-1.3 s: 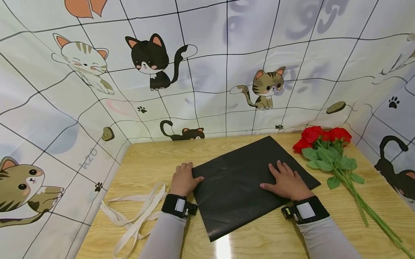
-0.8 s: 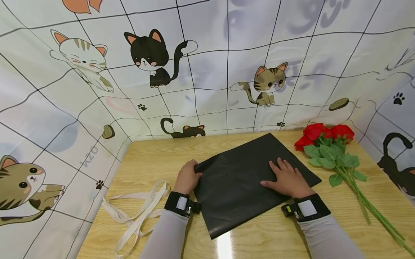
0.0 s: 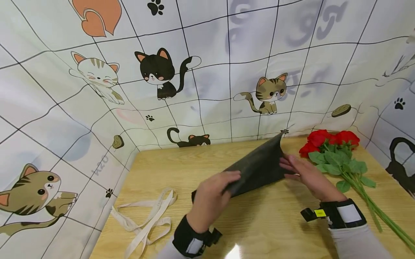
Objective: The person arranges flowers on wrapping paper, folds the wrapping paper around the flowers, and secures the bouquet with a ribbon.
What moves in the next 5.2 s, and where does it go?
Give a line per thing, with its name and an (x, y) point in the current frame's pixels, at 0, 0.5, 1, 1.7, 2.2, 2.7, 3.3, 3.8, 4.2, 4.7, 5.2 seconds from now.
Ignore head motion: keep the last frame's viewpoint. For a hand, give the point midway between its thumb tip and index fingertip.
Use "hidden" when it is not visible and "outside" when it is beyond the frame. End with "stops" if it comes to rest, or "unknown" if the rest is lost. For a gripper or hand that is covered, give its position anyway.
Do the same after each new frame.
black wrapping paper sheet: (254, 170) (282, 190) (277, 184) (247, 180) (240, 181) (236, 181) (232, 180) (254, 192) (256, 192) (250, 193) (250, 193)
left hand: (238, 181) (285, 240) (266, 220) (208, 178) (219, 200) (219, 200) (258, 219) (243, 205) (236, 203) (229, 201) unknown
right hand: (287, 157) (304, 174) (295, 173) (274, 192) (263, 191) (257, 189) (263, 174) (293, 190) (311, 214) (269, 194) (286, 194)

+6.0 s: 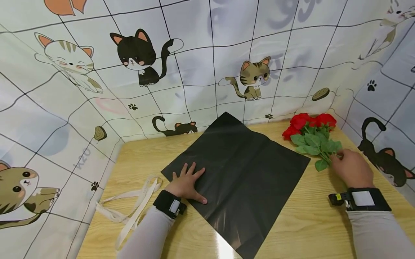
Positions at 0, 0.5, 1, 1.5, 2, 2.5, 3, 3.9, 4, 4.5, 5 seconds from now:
red rose with short stem: (332, 145) (330, 146) (339, 139) (271, 123) (235, 141) (231, 151) (232, 149) (233, 154) stops
red rose with long curved stem: (323, 152) (323, 152) (323, 152) (323, 152) (323, 152) (323, 152) (323, 152) (323, 152) (316, 149) (327, 143) (321, 132)
right hand: (338, 155) (337, 162) (346, 153) (283, 146) (236, 157) (234, 168) (234, 165) (323, 159) (323, 161) (332, 151) (320, 139)

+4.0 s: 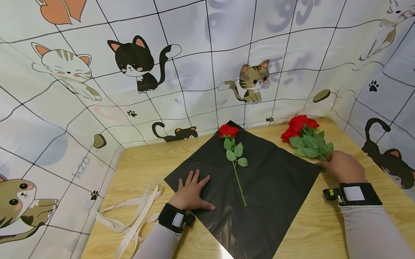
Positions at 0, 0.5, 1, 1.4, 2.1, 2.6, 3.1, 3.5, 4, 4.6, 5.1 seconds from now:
red rose with long curved stem: (320, 154) (331, 147) (325, 136) (269, 134) (243, 157) (241, 160) stops
red rose with few leaves: hidden hidden (322, 157) (322, 157) (322, 157) (322, 157) (322, 157) (322, 157) (323, 158) (332, 154) (335, 141)
right hand: (327, 166) (337, 155) (324, 144) (267, 140) (241, 159) (243, 165) (250, 157) (310, 141) (329, 160) (336, 157) (340, 142)

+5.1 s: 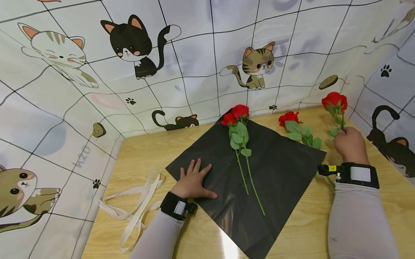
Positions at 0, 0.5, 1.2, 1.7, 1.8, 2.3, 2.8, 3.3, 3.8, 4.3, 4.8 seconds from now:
red rose with few leaves: (342, 130) (288, 121) (250, 143) (243, 147) (242, 146) (242, 147) (242, 147) (242, 147) (242, 147) (242, 147) hidden
red rose with leafy stem: (311, 142) (311, 142) (311, 142) (311, 142) (311, 142) (311, 142) (309, 140) (311, 140) (326, 137) (316, 108) (243, 131)
right hand: (346, 131) (291, 120) (252, 141) (246, 143) (244, 142) (244, 143) (308, 130) (314, 141) (329, 137) (311, 113) (245, 132)

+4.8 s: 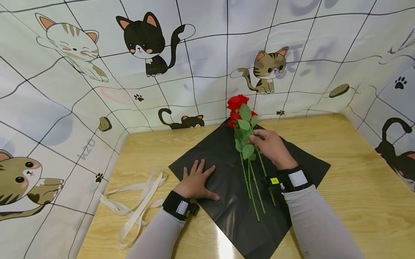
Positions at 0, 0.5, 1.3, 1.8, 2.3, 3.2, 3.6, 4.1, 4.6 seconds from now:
black wrapping paper sheet: (246, 179) (246, 179) (246, 179) (248, 181) (249, 181) (249, 186) (246, 193) (249, 184) (250, 181)
red rose with leafy stem: (251, 135) (244, 147) (243, 149) (241, 151) (235, 157) stops
right hand: (252, 136) (245, 146) (244, 149) (246, 152) (251, 175) (251, 173) (247, 171) (248, 168) (264, 172)

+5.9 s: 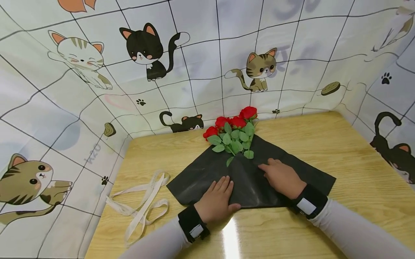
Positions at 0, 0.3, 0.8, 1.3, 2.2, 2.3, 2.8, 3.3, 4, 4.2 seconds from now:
left hand: (240, 195) (240, 195) (240, 195) (243, 197) (248, 227) (238, 226) (202, 222) (199, 222) (193, 207) (179, 191)
right hand: (263, 171) (247, 204) (271, 224) (297, 226) (297, 226) (297, 225) (297, 225) (281, 216) (239, 186) (240, 186)

